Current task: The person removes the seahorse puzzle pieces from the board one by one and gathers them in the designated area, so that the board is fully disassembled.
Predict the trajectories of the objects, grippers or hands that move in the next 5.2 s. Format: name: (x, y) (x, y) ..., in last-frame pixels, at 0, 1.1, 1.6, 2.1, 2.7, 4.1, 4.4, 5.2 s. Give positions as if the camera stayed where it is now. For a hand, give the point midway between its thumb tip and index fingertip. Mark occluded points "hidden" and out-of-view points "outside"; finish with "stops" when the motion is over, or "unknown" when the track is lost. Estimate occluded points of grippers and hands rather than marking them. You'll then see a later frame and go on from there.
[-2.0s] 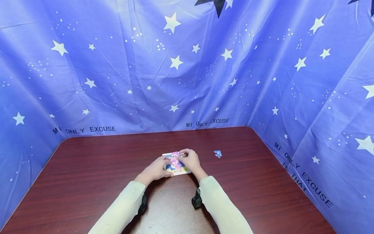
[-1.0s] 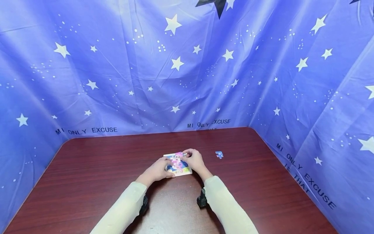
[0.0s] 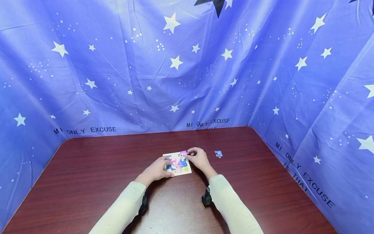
pink puzzle piece: (183, 154) (193, 153) (197, 154) (199, 153) (203, 153) (209, 154) stops
right hand: (189, 155) (198, 155) (202, 155) (205, 155) (209, 155) (215, 156) stops

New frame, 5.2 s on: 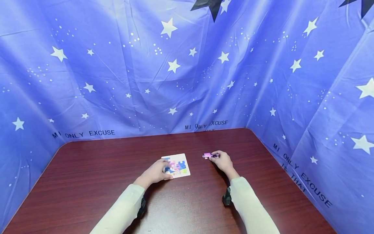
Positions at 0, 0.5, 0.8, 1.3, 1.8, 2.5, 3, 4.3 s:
right hand: (213, 157) (213, 156) (213, 157) (213, 157) (213, 157) (204, 156) (196, 158) (176, 162)

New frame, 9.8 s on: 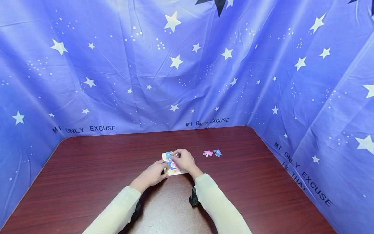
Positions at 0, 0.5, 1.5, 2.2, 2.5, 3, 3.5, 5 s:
light blue and green puzzle piece: (169, 155) (170, 155) (172, 155) (176, 154) (178, 155) (181, 155) (184, 155) (194, 155)
right hand: (174, 157) (175, 157) (178, 157) (182, 157) (184, 157) (187, 157) (190, 157) (200, 158)

